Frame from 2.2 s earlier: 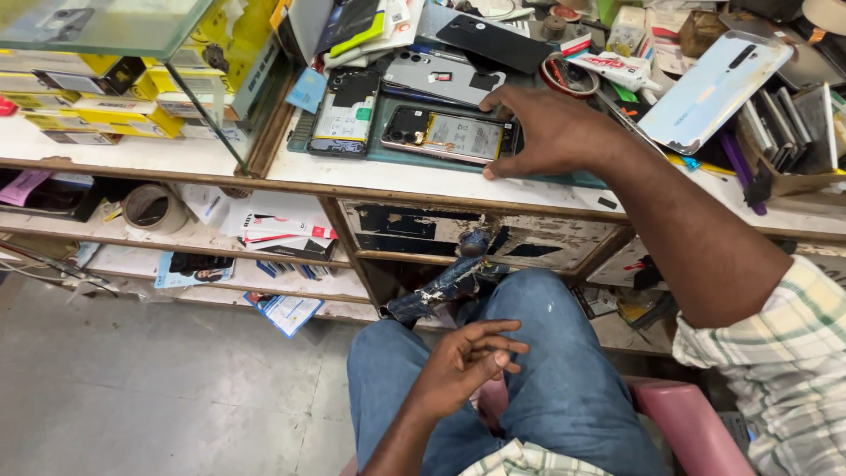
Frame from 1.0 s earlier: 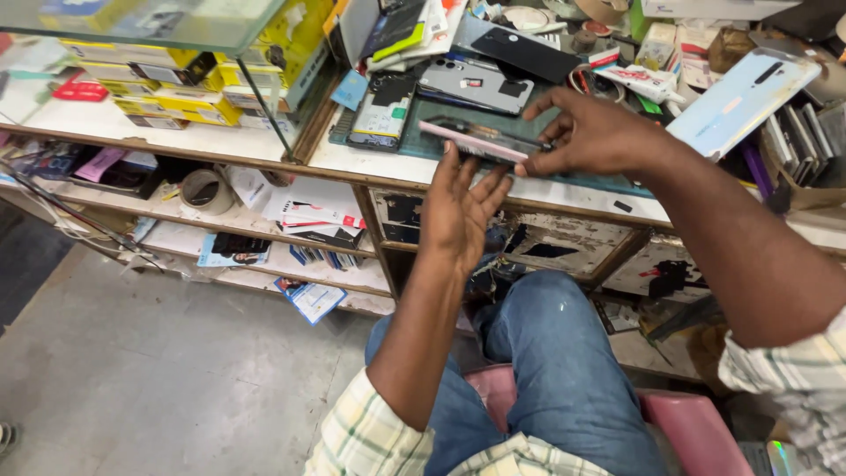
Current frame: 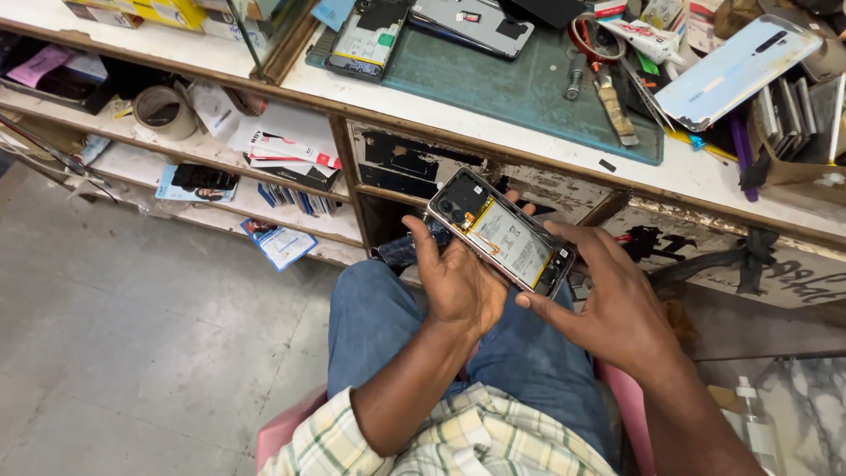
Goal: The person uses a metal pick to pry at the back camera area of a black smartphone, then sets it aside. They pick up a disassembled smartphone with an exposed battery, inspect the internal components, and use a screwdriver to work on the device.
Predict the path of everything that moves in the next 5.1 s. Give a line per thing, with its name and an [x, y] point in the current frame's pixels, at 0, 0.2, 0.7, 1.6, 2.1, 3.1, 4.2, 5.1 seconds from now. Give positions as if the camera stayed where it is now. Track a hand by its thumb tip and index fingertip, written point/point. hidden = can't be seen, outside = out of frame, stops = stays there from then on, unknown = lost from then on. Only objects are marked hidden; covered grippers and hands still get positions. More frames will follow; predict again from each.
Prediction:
pink-edged smartphone with exposed battery: [501, 234] [505, 236] [502, 240] [502, 242] [510, 245] [512, 255] [523, 260] [536, 272]
left hand: [400, 225]/[496, 187] [428, 214]/[510, 195] [457, 215]/[518, 210] [455, 216]/[512, 213] [457, 215]/[509, 205] [462, 225]/[513, 199] [474, 235]/[523, 226] [491, 241]/[538, 239]
right hand: [524, 305]/[556, 223] [526, 308]/[557, 224] [517, 303]/[522, 253] [531, 320]/[547, 268] [532, 323]/[548, 286] [561, 284]/[569, 264] [558, 269]/[562, 227] [554, 276]/[558, 245]

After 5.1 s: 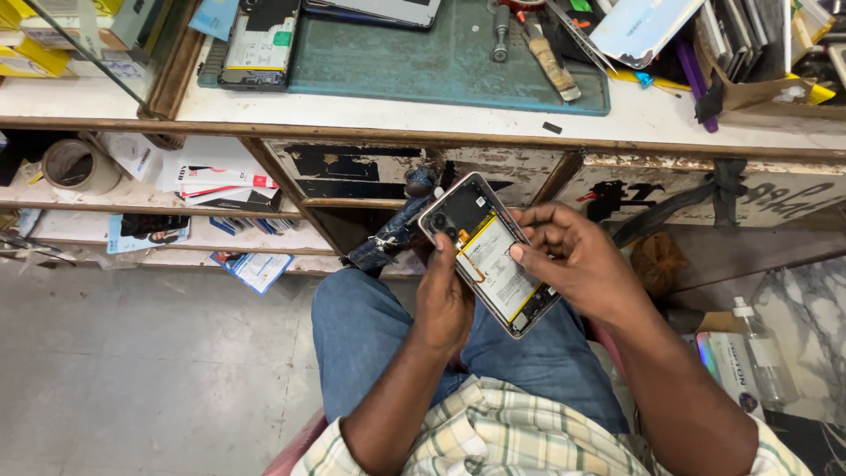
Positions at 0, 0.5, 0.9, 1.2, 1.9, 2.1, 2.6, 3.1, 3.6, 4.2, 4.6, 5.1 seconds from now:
pink-edged smartphone with exposed battery: [492, 255] [490, 251] [480, 245] [477, 239] [480, 241] [471, 240] [468, 234] [473, 237] [476, 241] [486, 270] [492, 323] [501, 346]
left hand: [438, 233]/[488, 219] [433, 226]/[496, 214] [423, 225]/[483, 201] [421, 219]/[476, 196] [453, 222]/[484, 207] [439, 217]/[472, 201] [432, 214]/[476, 206] [425, 217]/[471, 197] [430, 224]/[474, 196] [444, 234]/[497, 214] [459, 280]/[502, 281] [468, 302]/[499, 303]
right hand: [512, 255]/[511, 220] [514, 253]/[511, 219] [522, 276]/[527, 217] [499, 318]/[514, 227] [505, 310]/[494, 245] [499, 323]/[498, 242] [508, 285]/[496, 263] [568, 238]/[535, 243] [560, 258]/[547, 291] [544, 287]/[547, 320] [533, 285]/[549, 296] [533, 306]/[519, 328]

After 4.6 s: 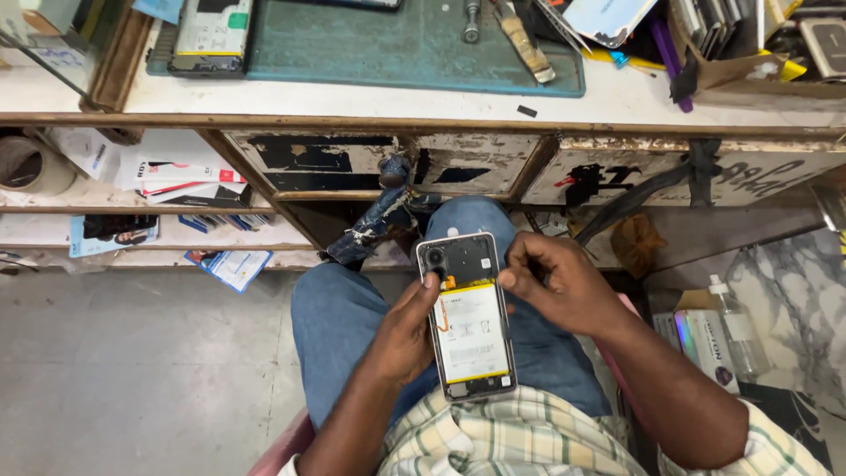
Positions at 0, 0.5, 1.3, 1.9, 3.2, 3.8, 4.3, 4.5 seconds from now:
pink-edged smartphone with exposed battery: [467, 317] [477, 340] [484, 351] [499, 353] [504, 370] stops
left hand: [431, 275]/[477, 273] [443, 297]/[475, 296] [457, 307]/[490, 290] [483, 325]/[505, 352] [495, 337]/[505, 366] [485, 340]/[494, 353] [483, 349]/[501, 357] [484, 349]/[504, 362]
right hand: [506, 277]/[523, 287] [508, 297]/[495, 320] [526, 293]/[513, 315] [511, 284]/[488, 281] [473, 310]/[454, 291] [475, 315]/[455, 296] [479, 322]/[468, 294] [479, 317]/[471, 294]

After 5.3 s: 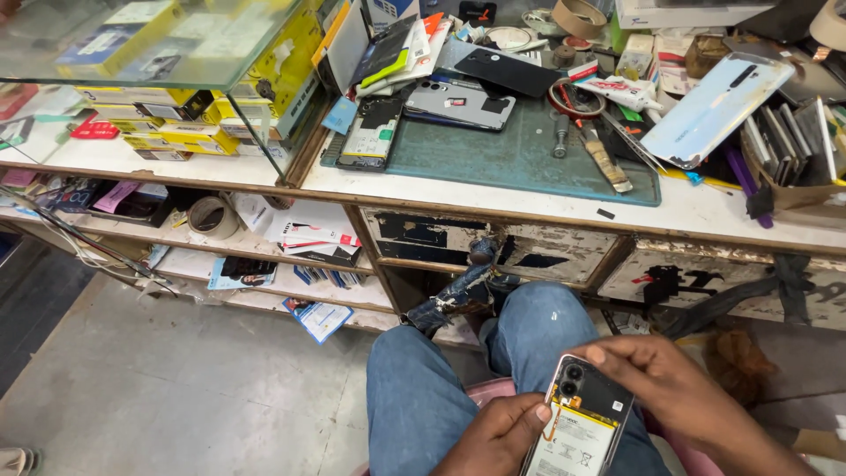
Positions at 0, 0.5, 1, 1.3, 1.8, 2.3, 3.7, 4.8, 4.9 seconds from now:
pink-edged smartphone with exposed battery: [576, 430] [579, 425] [570, 410] [560, 403] [558, 398] [555, 389] [519, 333] [514, 325] [531, 338]
left hand: [549, 408]/[568, 415] [547, 404]/[568, 414] [538, 389]/[561, 393] [528, 378]/[558, 384] [524, 372]/[550, 374] [520, 366]/[546, 369] [483, 330]/[508, 327] [477, 322]/[502, 313] [494, 331]/[522, 326]
right hand: [589, 354]/[572, 364] [602, 361]/[589, 369] [603, 345]/[578, 353] [607, 335]/[580, 350] [598, 334]/[575, 349] [583, 348]/[573, 365] [578, 368]/[556, 386] [563, 411]/[578, 342] [571, 396]/[552, 367]

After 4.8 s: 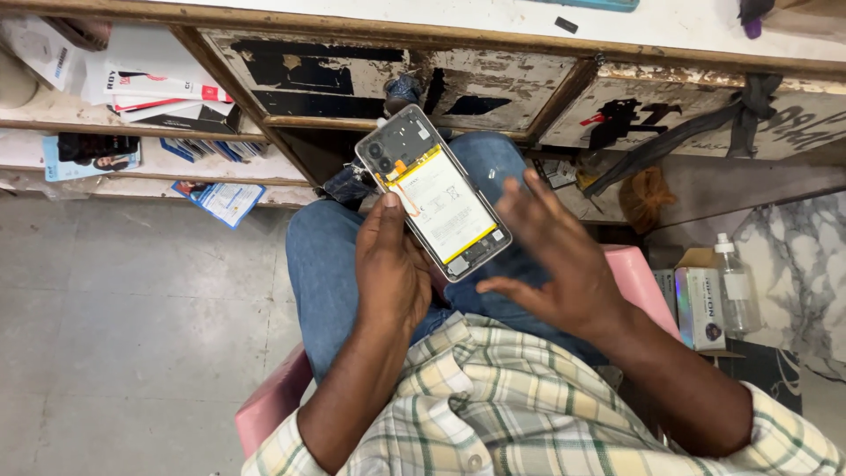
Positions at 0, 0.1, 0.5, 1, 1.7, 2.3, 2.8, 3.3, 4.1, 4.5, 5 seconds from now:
pink-edged smartphone with exposed battery: [434, 194] [454, 207] [540, 264] [555, 253] [547, 244] [554, 247] [528, 250] [507, 253] [508, 241] [501, 233] [497, 235]
left hand: [387, 196]/[418, 180] [410, 204]/[443, 194] [484, 252]/[479, 241] [532, 258]/[538, 235] [535, 256]/[545, 232] [527, 269]/[535, 239] [520, 260]/[513, 245] [483, 270]/[491, 249] [458, 211]/[480, 207] [459, 194]/[478, 207] [459, 202]/[476, 203]
right hand: [490, 286]/[509, 207] [499, 267]/[477, 239] [559, 287]/[541, 255] [567, 273]/[561, 233] [567, 278]/[566, 209] [594, 251]/[580, 223] [544, 262]/[535, 231] [546, 268]/[533, 228] [537, 240]/[529, 214] [530, 239]/[527, 207] [554, 212]/[499, 210]

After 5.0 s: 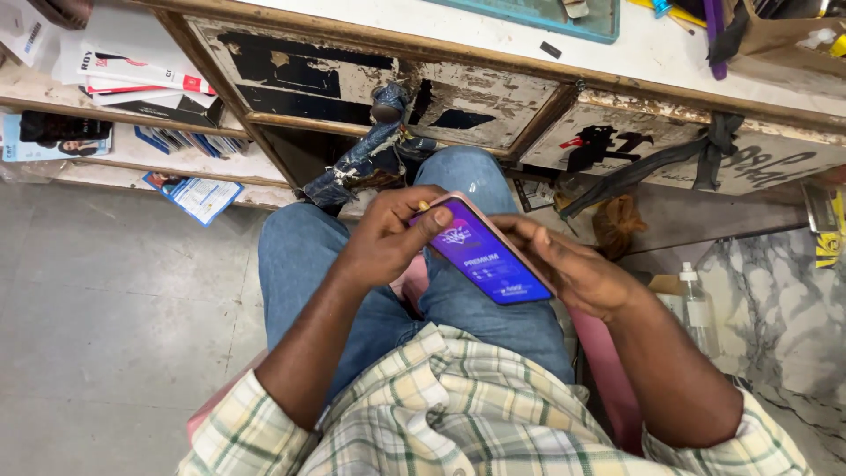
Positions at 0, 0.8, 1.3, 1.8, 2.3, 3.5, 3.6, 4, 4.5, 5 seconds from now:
pink-edged smartphone with exposed battery: [482, 249] [484, 253] [493, 241] [491, 243] [481, 250] [450, 220] [443, 222] [433, 230] [436, 238] [426, 252]
left hand: [448, 214]/[464, 216] [408, 172]/[479, 205] [451, 188]/[466, 170] [459, 193]/[472, 180] [455, 189]/[471, 191] [471, 224]/[455, 174] [466, 223]/[453, 176] [435, 218]/[427, 162] [434, 226]/[432, 164] [422, 239]/[431, 185]
right hand: [538, 230]/[485, 224] [521, 239]/[465, 253] [535, 222]/[469, 237] [541, 224]/[462, 239] [523, 223]/[453, 244] [453, 261]/[474, 157] [445, 263]/[465, 161] [454, 249]/[461, 150] [468, 247]/[483, 199] [495, 200]/[493, 147]

